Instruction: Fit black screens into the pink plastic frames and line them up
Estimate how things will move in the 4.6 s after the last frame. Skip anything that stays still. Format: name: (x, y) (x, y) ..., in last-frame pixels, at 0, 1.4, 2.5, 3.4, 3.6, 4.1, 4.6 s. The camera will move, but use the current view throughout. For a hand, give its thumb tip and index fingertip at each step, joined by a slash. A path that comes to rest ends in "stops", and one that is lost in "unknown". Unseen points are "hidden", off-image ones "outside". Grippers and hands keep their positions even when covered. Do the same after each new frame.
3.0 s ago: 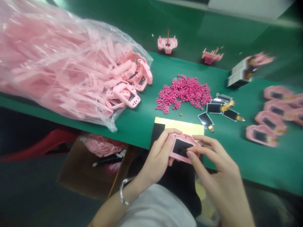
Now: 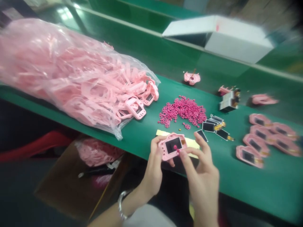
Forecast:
pink plastic frame with screen: (173, 146) (197, 163) (282, 162) stops
pink plastic frame: hidden hidden hidden hidden (157, 106) (170, 102) hidden
stack of black screens: (228, 102) (228, 102) (228, 102) (228, 102) (228, 102) (232, 123) (222, 124)
small magenta button piece: (177, 149) (185, 170) hidden hidden hidden hidden hidden
left hand: (160, 143)/(166, 141) (190, 170)/(193, 158) (141, 95)/(136, 97) unknown
right hand: (183, 150)/(184, 152) (190, 178)/(194, 178) (279, 161)/(275, 158) (212, 126)/(210, 117) (228, 104)/(243, 98) (234, 126)/(246, 115) (242, 133)/(236, 126)

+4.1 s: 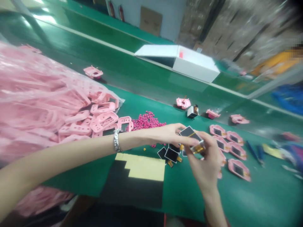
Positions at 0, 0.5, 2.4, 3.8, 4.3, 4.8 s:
stack of black screens: (192, 138) (183, 140) (183, 144) stops
stack of black screens: (192, 112) (192, 112) (199, 114) (181, 116) (176, 123) (176, 122)
left hand: (198, 144)/(190, 139) (199, 140)/(192, 148) (206, 117)/(199, 112) (187, 122)/(189, 114) (190, 112)/(190, 107) (99, 127)/(99, 130)
right hand: (189, 144)/(196, 133) (197, 150)/(191, 143) (227, 170)/(216, 166) unknown

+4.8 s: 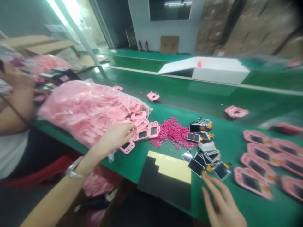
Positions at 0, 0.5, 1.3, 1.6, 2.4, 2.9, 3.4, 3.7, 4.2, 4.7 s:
pink plastic frame: (152, 131) (155, 129) (172, 184) (169, 188) (170, 179) (167, 181) (149, 162) (154, 157) (165, 167) (164, 167)
black screen with ribbon cable: (196, 166) (196, 165) (200, 190) (167, 185) (170, 179) (168, 179) (152, 162) (155, 158) (164, 167) (163, 166)
black and yellow foam sheet: (167, 179) (167, 179) (167, 179) (167, 179) (167, 179) (167, 179) (167, 179) (172, 172) hidden hidden
left hand: (138, 127)/(137, 130) (152, 122)/(155, 122) (165, 164)/(168, 167) (163, 166)/(171, 172) (170, 164)/(168, 167) (164, 168)/(163, 168) (146, 157)/(146, 157) (148, 152)/(148, 153) (160, 157)/(164, 156) (161, 157)/(161, 157)

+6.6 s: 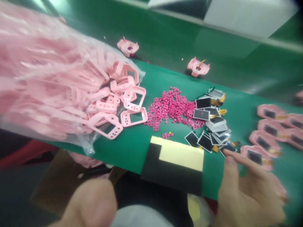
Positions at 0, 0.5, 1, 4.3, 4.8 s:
pink plastic frame: (134, 117) (134, 117) (134, 117) (153, 148) (173, 169)
black screen with ribbon cable: (205, 141) (205, 141) (206, 142) (190, 153) (180, 169)
right hand: (225, 158)/(232, 153) (199, 155)/(198, 153) (200, 146)/(205, 136) (193, 152)/(186, 158) (194, 174)/(187, 164)

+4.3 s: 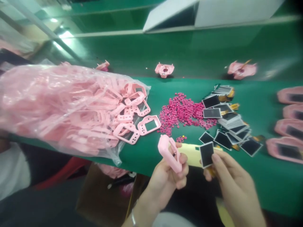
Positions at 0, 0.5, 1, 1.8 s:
pink plastic frame: (170, 153) (192, 172) (195, 173) (191, 167)
black screen with ribbon cable: (207, 154) (199, 170) (194, 173) (193, 169)
left hand: (185, 156)/(181, 149) (182, 153)/(191, 158) (186, 153)/(196, 158) (191, 153)/(191, 157)
right hand: (210, 153)/(204, 159) (215, 175)/(206, 166) (208, 173)/(195, 171) (200, 168)/(194, 160)

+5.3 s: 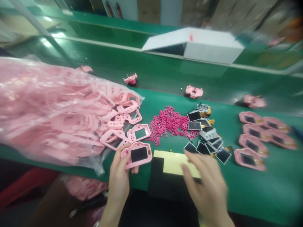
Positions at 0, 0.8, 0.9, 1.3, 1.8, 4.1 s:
pink plastic frame: (137, 154) (162, 159) (165, 161) (159, 155) (156, 152) (257, 169)
black screen with ribbon cable: (139, 154) (164, 159) (166, 160) (161, 155) (156, 151) hidden
black and yellow foam sheet: (174, 175) (174, 175) (174, 175) (182, 170) (177, 174) (183, 174)
left hand: (133, 151)/(131, 146) (157, 152)/(158, 148) (158, 152)/(161, 150) (154, 150)/(156, 146) (149, 150)/(151, 145) (130, 131)/(129, 129)
right hand: (179, 164)/(182, 150) (190, 155)/(190, 147) (189, 153)/(192, 145) (173, 168)/(169, 163) (180, 169)/(180, 165) unknown

